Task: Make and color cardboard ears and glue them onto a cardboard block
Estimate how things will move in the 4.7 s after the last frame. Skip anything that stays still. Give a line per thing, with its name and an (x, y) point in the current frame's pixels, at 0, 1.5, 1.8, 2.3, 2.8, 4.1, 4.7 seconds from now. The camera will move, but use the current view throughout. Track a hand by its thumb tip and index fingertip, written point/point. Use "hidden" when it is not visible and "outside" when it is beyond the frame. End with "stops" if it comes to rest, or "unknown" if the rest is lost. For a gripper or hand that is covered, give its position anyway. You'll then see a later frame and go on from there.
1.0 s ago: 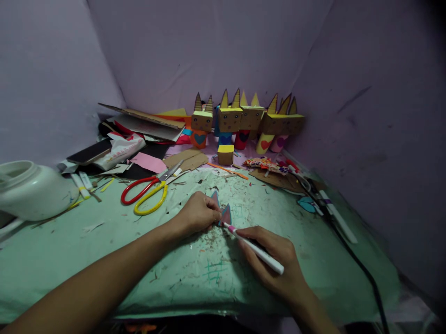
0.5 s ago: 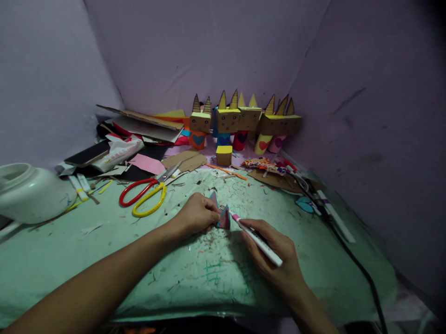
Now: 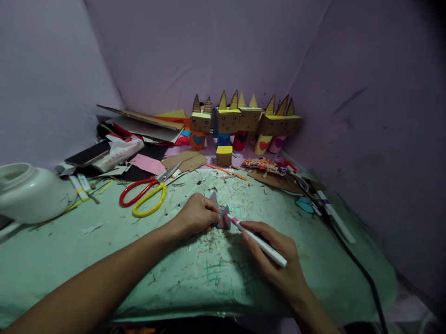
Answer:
white marker with pink band: (258, 241) (271, 238) (265, 240) (278, 226) (265, 187) (247, 199) (252, 198)
pink and blue cardboard ear: (224, 219) (224, 219) (224, 219) (226, 217) hidden (224, 209) (227, 204)
left hand: (218, 219)/(223, 224) (218, 218)/(222, 223) (218, 219)/(222, 223) (217, 218)/(221, 223) (221, 247)/(210, 259) (219, 209)/(218, 214) (215, 200)/(214, 208)
right hand: (246, 239)/(239, 229) (255, 231)/(249, 230) (251, 234)/(247, 229) (263, 216)/(256, 205) (249, 185)/(247, 180) (229, 201)/(231, 190) (235, 200)/(238, 189)

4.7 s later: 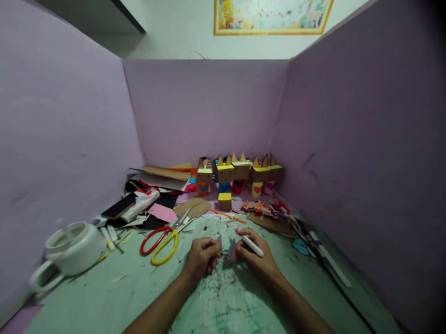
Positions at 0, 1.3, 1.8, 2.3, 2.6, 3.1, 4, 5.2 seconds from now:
white marker with pink band: (251, 244) (241, 248) (281, 237) (270, 235) (264, 233) (255, 237) (244, 238) (335, 245)
pink and blue cardboard ear: (219, 244) (211, 240) stops
pink and blue cardboard ear: (232, 250) (219, 247) stops
white marker cap: (186, 221) (186, 221) (186, 221) (186, 221) (197, 227) (220, 241) (222, 242) hidden
left hand: (222, 246)/(222, 254) (210, 237)/(208, 242) (153, 200)/(152, 195) (156, 220)/(154, 228) (191, 221)/(190, 223) (222, 241)/(226, 246) (223, 244)/(231, 246) (209, 227)/(210, 225)
right hand: (237, 247)/(239, 236) (244, 256)/(229, 241) (261, 234)/(258, 232) unknown

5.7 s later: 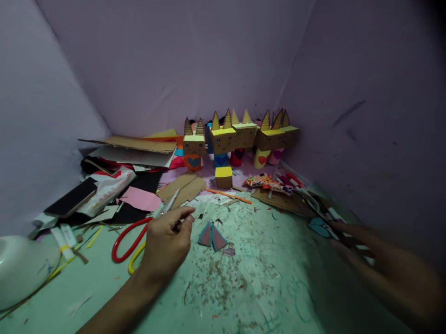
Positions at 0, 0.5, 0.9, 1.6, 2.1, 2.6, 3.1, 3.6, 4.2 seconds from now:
pink and blue cardboard ear: (206, 237) (206, 237) (206, 237) (208, 236) (206, 236) (209, 243) (237, 223) stops
yellow-topped cardboard block: (224, 177) (224, 177) (224, 177) (224, 177) (223, 177) (243, 240) (243, 240) (246, 243) (243, 249)
right hand: (329, 244)/(323, 232) (230, 231)/(216, 213) (231, 239)/(215, 217) (230, 204)/(231, 188) (221, 181)/(223, 162) (235, 255)/(236, 226) (235, 256)/(238, 227) (236, 255)/(237, 222) (244, 230)/(245, 231)

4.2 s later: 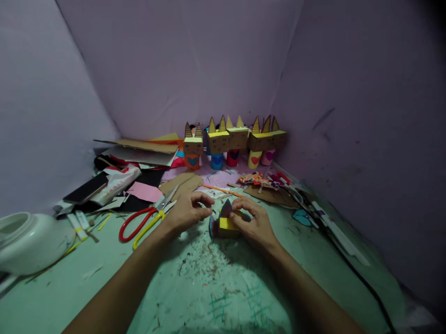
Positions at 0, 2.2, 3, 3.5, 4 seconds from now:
pink and blue cardboard ear: (212, 227) hidden (250, 208) (241, 210) (242, 210)
left hand: (213, 213)/(213, 206) (220, 213)/(227, 212) (223, 215)/(228, 217) stops

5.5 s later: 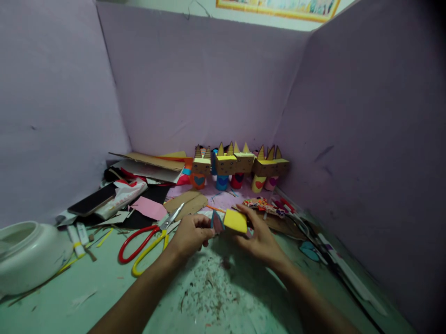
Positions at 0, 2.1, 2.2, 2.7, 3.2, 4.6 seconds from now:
pink and blue cardboard ear: hidden (251, 219) (253, 218) (247, 223) (246, 224) (241, 223)
yellow-topped cardboard block: (235, 224) (216, 204) stops
scissors with red and yellow handles: (157, 235) (220, 237) (220, 240) (217, 248) (216, 249) (208, 239)
left hand: (216, 232)/(213, 234) (214, 249)/(225, 223) (214, 255)/(224, 219) (213, 263)/(219, 227) (210, 262)/(219, 229) (210, 237)/(215, 232)
right hand: (234, 237)/(233, 206) (250, 223)/(252, 209) (252, 222)/(254, 207) (241, 229)/(246, 212) (238, 230)/(244, 216) (239, 227)/(243, 216)

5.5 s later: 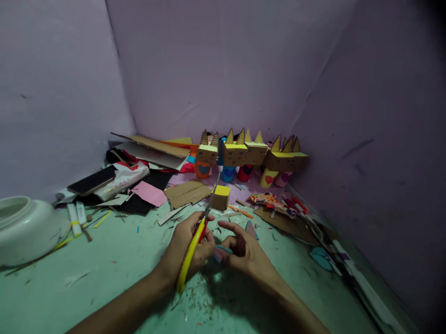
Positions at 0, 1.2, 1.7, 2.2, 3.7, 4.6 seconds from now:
pink and blue cardboard ear: (220, 253) (246, 225) (247, 224) (244, 226) (222, 249) (204, 221)
scissors with red and yellow handles: (203, 225) (220, 251) (218, 251) (217, 250) (163, 221) (163, 221)
left hand: (214, 244)/(213, 222) (218, 270)/(222, 235) (208, 264)/(219, 235) (208, 270)/(221, 243) (221, 253)/(220, 252) (202, 225)/(197, 228)
right hand: (217, 260)/(218, 225) (250, 224)/(260, 210) (248, 225)/(259, 213) (249, 227)/(261, 215) (216, 255)/(220, 217) (251, 231)/(248, 227)

